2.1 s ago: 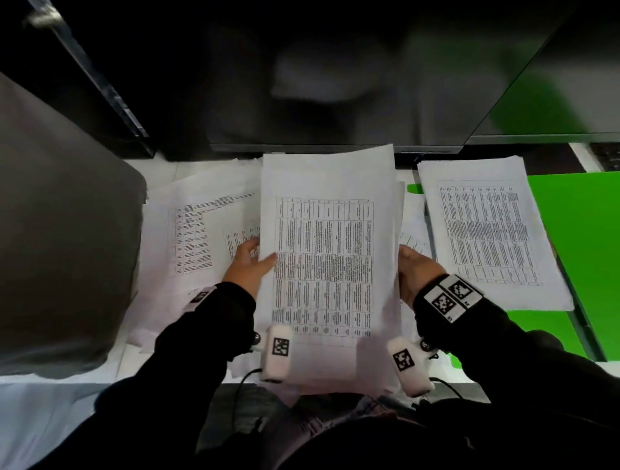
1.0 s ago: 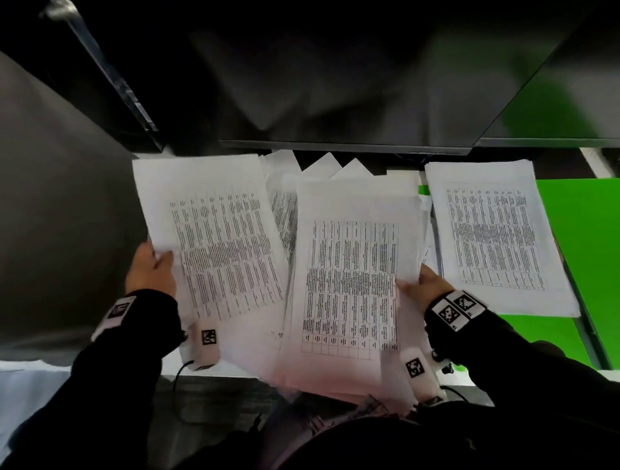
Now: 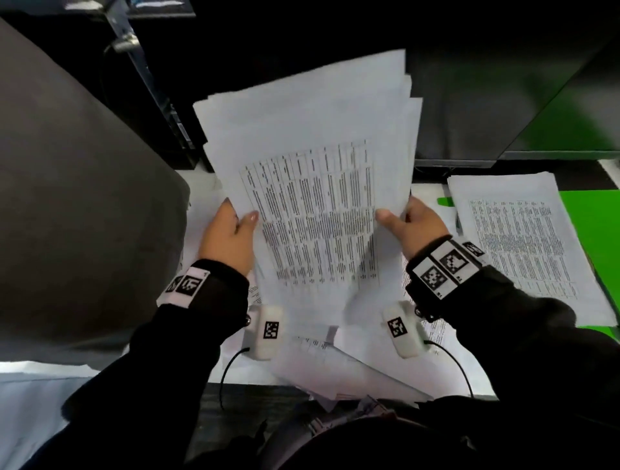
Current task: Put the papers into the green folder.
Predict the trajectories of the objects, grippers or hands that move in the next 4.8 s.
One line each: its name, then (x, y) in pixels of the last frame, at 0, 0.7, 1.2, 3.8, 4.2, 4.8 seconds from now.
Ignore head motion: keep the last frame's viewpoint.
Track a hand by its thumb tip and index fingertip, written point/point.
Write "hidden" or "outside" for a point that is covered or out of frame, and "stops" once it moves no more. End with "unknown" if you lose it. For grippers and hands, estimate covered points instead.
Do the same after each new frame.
bunch of printed sheets: (315, 199) (331, 207) (334, 210) hidden (515, 237) (515, 237)
bunch of printed sheets: hidden hidden hidden (391, 286) (391, 286) (330, 268)
left hand: (254, 209)/(254, 201) (272, 217)/(269, 204) (284, 225)/(276, 208) unknown
right hand: (377, 205)/(378, 208) (380, 232)/(394, 206) (364, 246)/(380, 234) unknown

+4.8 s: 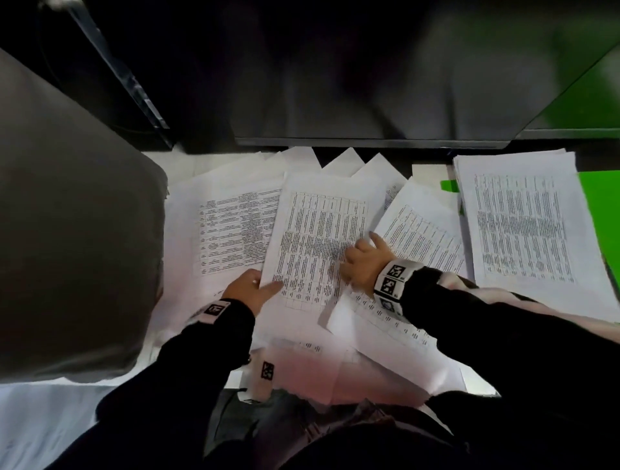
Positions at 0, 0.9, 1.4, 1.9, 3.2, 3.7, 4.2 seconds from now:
bunch of printed sheets: (325, 257) (342, 279) (368, 285) (376, 289) (357, 261) (361, 278) (380, 287)
left hand: (281, 277)/(271, 281) (274, 273)/(277, 278) (271, 274)/(278, 271) (259, 245)/(243, 223) (299, 244)/(296, 230) (307, 266)/(308, 259) (272, 261)/(269, 260)
right hand: (354, 286)/(336, 268) (365, 243)/(395, 245) (394, 258)/(407, 263) (400, 268)/(411, 269) (414, 251)/(407, 245) (415, 260)/(408, 265) (416, 283)/(428, 281)

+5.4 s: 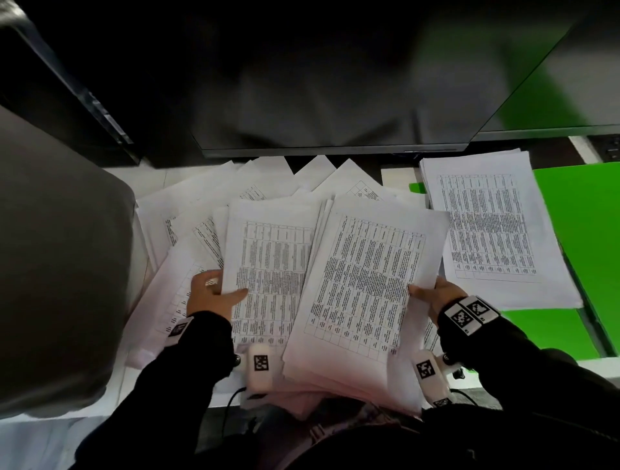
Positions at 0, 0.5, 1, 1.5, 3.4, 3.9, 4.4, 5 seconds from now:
bunch of printed sheets: (366, 288) (365, 278) (301, 230) (324, 210) hidden hidden (490, 225) (490, 225)
bunch of printed sheets: hidden hidden hidden hidden (370, 250) (370, 250) (370, 250) (341, 259)
left hand: (247, 288)/(225, 272) (161, 257)/(159, 245) (199, 222)/(200, 208) (252, 219)/(242, 220) unknown
right hand: (393, 284)/(412, 279) (404, 272)/(412, 259) (384, 243)/(383, 226) (391, 210)/(388, 195) unknown

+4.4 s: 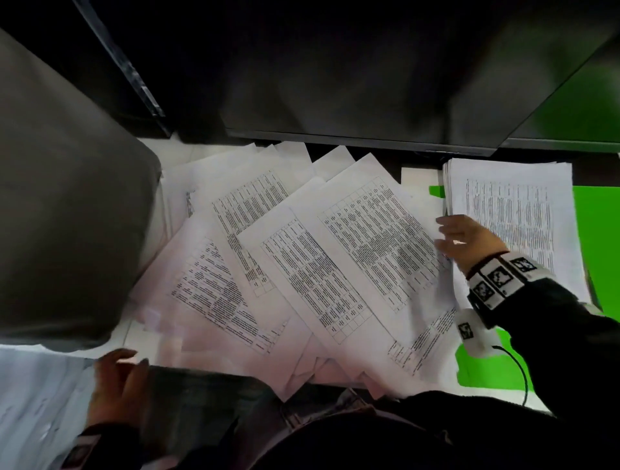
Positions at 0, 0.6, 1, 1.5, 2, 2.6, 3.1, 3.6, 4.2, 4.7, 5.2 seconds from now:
bunch of printed sheets: (380, 247) (347, 253) (321, 276) (359, 278) (366, 278) (326, 268) (376, 295) (382, 292) (392, 282) (392, 273) (313, 242)

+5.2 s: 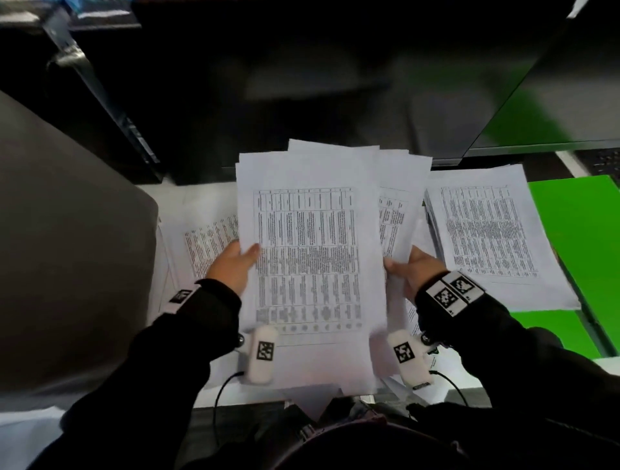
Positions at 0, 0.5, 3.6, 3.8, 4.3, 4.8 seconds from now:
bunch of printed sheets: (315, 262) (328, 219) (485, 233) stops
bunch of printed sheets: hidden hidden (401, 323) (401, 323) (390, 321) (314, 301)
left hand: (262, 240)/(250, 239) (272, 227)/(263, 210) unknown
right hand: (379, 267)/(378, 258) (376, 231)/(378, 229) unknown

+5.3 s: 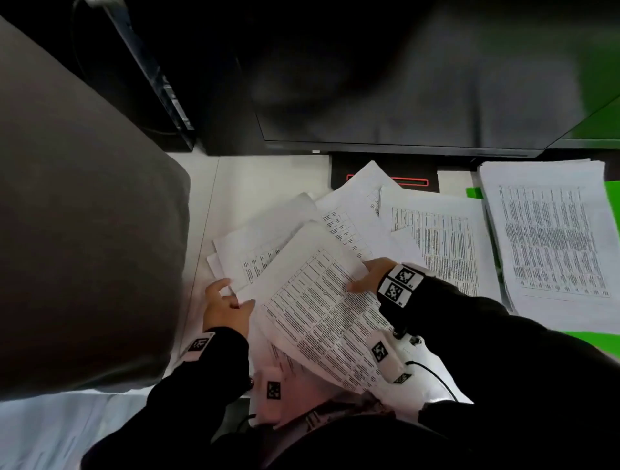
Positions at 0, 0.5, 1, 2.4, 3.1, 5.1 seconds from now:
bunch of printed sheets: (325, 315) (406, 291) (418, 279) (367, 255) (390, 237) hidden
left hand: (252, 301)/(230, 280) (263, 252)/(255, 236) (275, 251)/(272, 246) (298, 267)/(291, 255) (339, 263)/(338, 244) unknown
right hand: (340, 289)/(353, 281) (442, 256)/(454, 268) (457, 275)/(466, 291) (421, 251)/(433, 263) (435, 255)/(440, 245) unknown

